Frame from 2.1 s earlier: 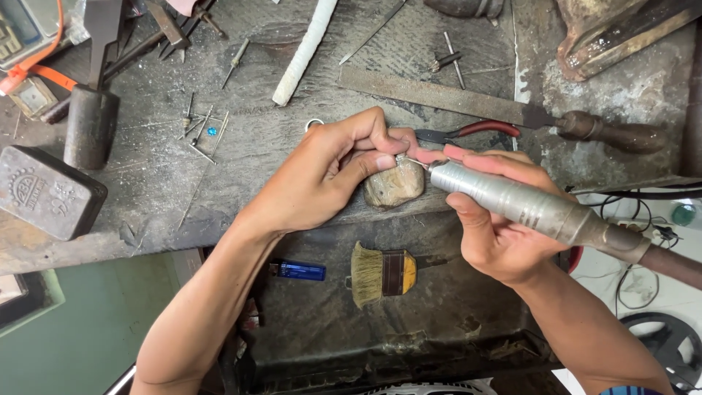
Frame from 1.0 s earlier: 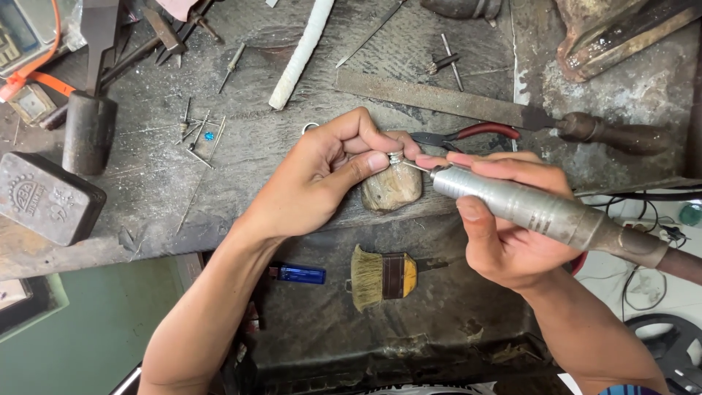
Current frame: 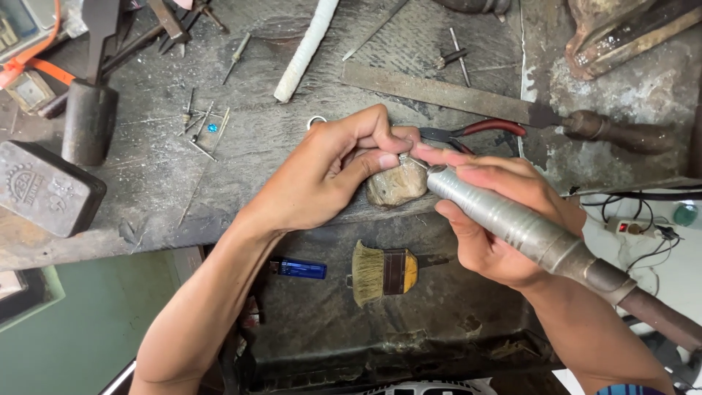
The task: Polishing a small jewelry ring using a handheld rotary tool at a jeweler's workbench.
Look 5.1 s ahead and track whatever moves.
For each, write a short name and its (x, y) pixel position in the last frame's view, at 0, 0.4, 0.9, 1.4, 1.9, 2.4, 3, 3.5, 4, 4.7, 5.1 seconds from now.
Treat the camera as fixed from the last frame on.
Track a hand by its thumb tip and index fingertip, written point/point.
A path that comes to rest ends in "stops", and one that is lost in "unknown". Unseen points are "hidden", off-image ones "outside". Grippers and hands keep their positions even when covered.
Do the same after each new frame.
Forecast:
silver rotary tool handpiece: (513, 223) (515, 214) (524, 207) (528, 203) (519, 214) (540, 213) (539, 211) (547, 207) (548, 201) (550, 195) (551, 194)
small silver ring: (404, 159) (404, 159) (405, 158) (404, 156) (406, 156) (404, 154) (405, 142) (401, 135) (402, 138) (408, 151) (405, 154)
left hand: (396, 155)/(379, 160) (398, 155)/(381, 161) (397, 154)/(383, 159) (394, 153)/(385, 158) (398, 154)/(383, 160) (394, 151)/(396, 157) (399, 144)/(422, 134) (399, 132)/(415, 118) (401, 136)/(406, 108) (405, 160)/(411, 132) (396, 156)/(413, 149)
right hand: (440, 205)/(465, 172) (437, 196)/(462, 164) (449, 196)/(472, 162) (463, 192)/(486, 165) (440, 197)/(467, 164) (472, 197)/(495, 170) (471, 198)/(497, 169) (480, 194)/(508, 166) (482, 190)/(508, 160) (484, 185)/(506, 153) (488, 185)/(512, 153)

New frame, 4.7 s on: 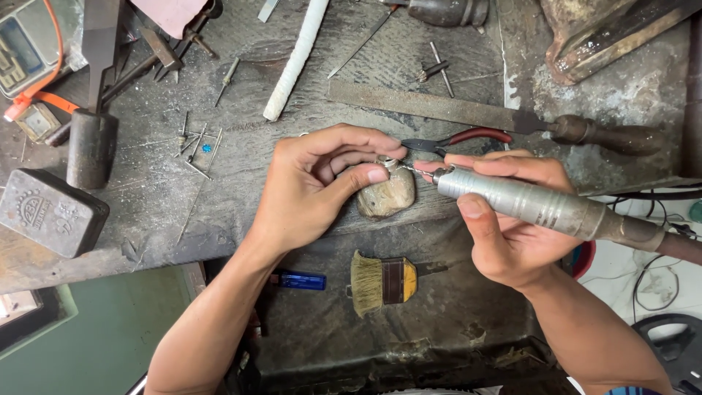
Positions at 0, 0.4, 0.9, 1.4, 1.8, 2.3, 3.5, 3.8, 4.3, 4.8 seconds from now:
silver rotary tool handpiece: (529, 203) (531, 201) (523, 204) (511, 208) (510, 207) (507, 207) (505, 212) (504, 211) (503, 211) (525, 207)
left hand: (387, 173)/(392, 146) (379, 170)/(395, 162) (380, 171)/(386, 167) (379, 170)/(372, 172) (380, 171)/(371, 176) (381, 171)/(368, 179) (384, 170)/(371, 180) (384, 171)/(368, 180) (384, 171)/(368, 180) (381, 167)/(375, 174)
right hand: (464, 196)/(486, 163) (470, 195)/(493, 163) (462, 195)/(482, 169) (445, 200)/(470, 166) (444, 198)/(471, 167) (439, 198)/(467, 167) (428, 201)/(455, 171) (427, 201)/(452, 169) (426, 202)/(450, 168) (456, 200)/(490, 167)

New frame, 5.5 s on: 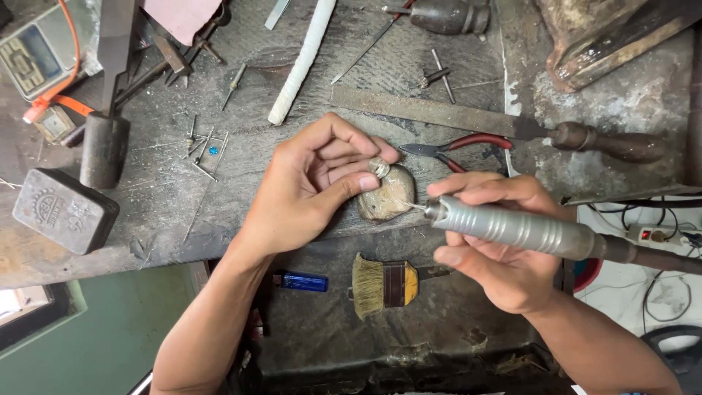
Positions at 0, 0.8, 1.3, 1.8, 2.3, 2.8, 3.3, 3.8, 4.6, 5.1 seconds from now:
silver rotary tool handpiece: (518, 229) (449, 279) (478, 251) (490, 246) (503, 230) (497, 227) (582, 196) (549, 202) (507, 210) (503, 215)
small silver ring: (380, 169) (333, 205) (335, 211) (335, 211) (335, 211) (335, 211) (335, 211) (384, 174) stops
white wax stick: (307, 58) (307, 58) (307, 58) (307, 58) (353, 94) (385, 135) (280, 88) stops
left hand: (379, 182)/(370, 158) (319, 217)/(335, 208) (361, 273)/(340, 254) (387, 274)/(351, 215) (338, 169)/(340, 151) (362, 212)/(362, 195) (337, 220)/(362, 191) (383, 179)/(387, 173) (379, 177)/(370, 184) (381, 177)/(364, 183)
right hand: (442, 248)/(468, 205) (394, 293)/(411, 263) (423, 274)/(441, 236) (433, 266)/(457, 227) (459, 234)/(471, 206) (451, 232)/(465, 204) (538, 202)/(553, 172) (487, 201)/(508, 170) (447, 204)/(479, 172) (444, 205)/(480, 176)

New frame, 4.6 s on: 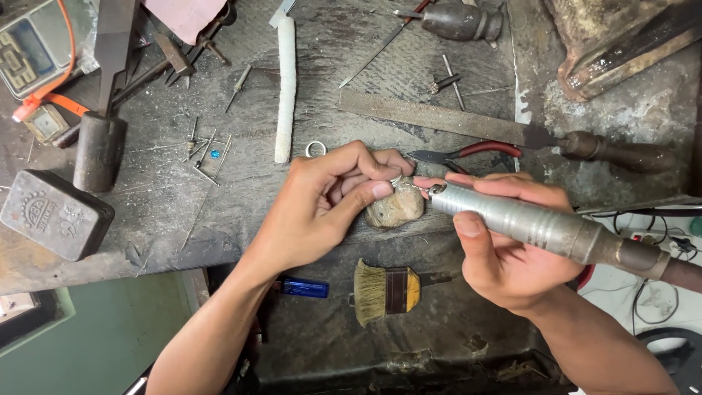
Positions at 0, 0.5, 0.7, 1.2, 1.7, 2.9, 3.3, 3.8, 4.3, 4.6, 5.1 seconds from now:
silver rotary tool handpiece: (521, 222) (517, 226) (518, 228) (512, 233) (510, 231) (524, 226) (521, 223) (517, 216) (516, 219) (529, 222) (516, 224)
right hand: (459, 214)/(492, 182) (457, 215)/(493, 186) (459, 219)/(500, 188) (444, 218)/(478, 188) (439, 212)/(471, 182) (457, 215)/(486, 184) (453, 209)/(483, 180) (441, 204)/(472, 175) (435, 207)/(461, 178) (454, 209)/(483, 181) (443, 209)/(470, 182)

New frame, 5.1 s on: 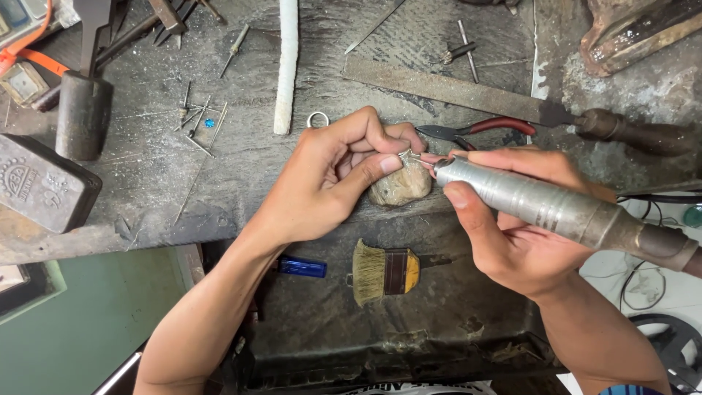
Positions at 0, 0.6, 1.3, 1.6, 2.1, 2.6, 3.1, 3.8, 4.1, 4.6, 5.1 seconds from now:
silver rotary tool handpiece: (533, 202) (531, 203) (530, 206) (539, 209) (534, 208) (528, 209) (531, 206) (579, 188) (573, 188) (593, 169) (594, 170)
small silver ring: (406, 157) (406, 159) (408, 159) (404, 156) (406, 155) (407, 161) (409, 158) (400, 145) (400, 144) (398, 148) (395, 147)
left hand: (400, 158)/(388, 165) (401, 160)/(386, 165) (400, 159)/(385, 167) (395, 157)/(390, 161) (400, 159)/(390, 163) (401, 163)/(394, 167) (401, 159)/(386, 167) (396, 157)/(410, 130) (398, 161)/(405, 129) (397, 162)/(402, 134) (396, 163)/(395, 126)
right hand: (456, 186)/(486, 157) (443, 182)/(475, 154) (443, 188)/(472, 155) (456, 192)/(486, 161) (454, 194)/(485, 158) (436, 190)/(463, 158) (444, 191)/(472, 159) (522, 184)/(543, 146) (515, 182)/(533, 145) (540, 169)/(561, 125) (543, 167)/(562, 126)

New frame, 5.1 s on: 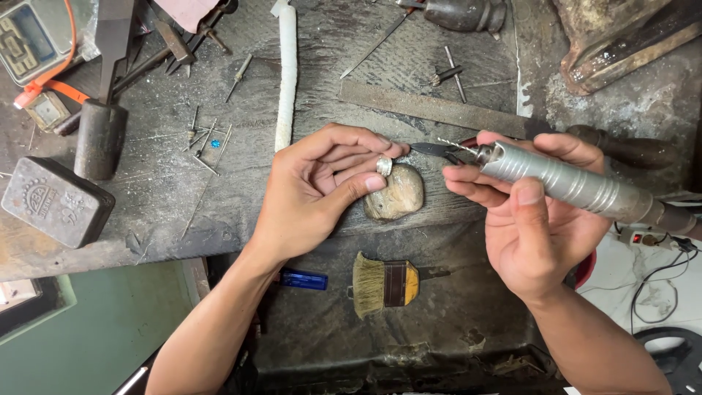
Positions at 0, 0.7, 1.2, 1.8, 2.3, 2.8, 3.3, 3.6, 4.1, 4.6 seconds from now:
silver rotary tool handpiece: (570, 185) (565, 182) (552, 190) (522, 205) (517, 200) (516, 203) (541, 212) (545, 216) (554, 213) (524, 227)
small silver ring: (384, 167) (384, 165) (386, 163) (394, 171) (396, 173) (397, 172) (391, 168) (381, 168) (344, 154) (344, 154)
white wax stick: (288, 78) (288, 78) (288, 78) (288, 78) (288, 78) (288, 78) (288, 78) (288, 78) (279, 78) (395, 134)
left hand: (385, 181)/(383, 147) (385, 181)/(382, 145) (381, 172)/(391, 150) (389, 177)/(389, 177) (390, 175)/(385, 181) (391, 175)/(388, 180) (381, 171)/(391, 167) (378, 179)/(373, 157) (305, 121)/(272, 99) (365, 192)/(365, 161)
right hand: (523, 184)/(540, 145) (517, 182)/(533, 147) (496, 188)/(528, 162) (466, 200)/(492, 173) (445, 193)/(468, 167) (444, 197)/(467, 169) (481, 201)/(515, 172) (483, 202)/(509, 176) (493, 203)/(522, 172) (469, 229)/(485, 193)

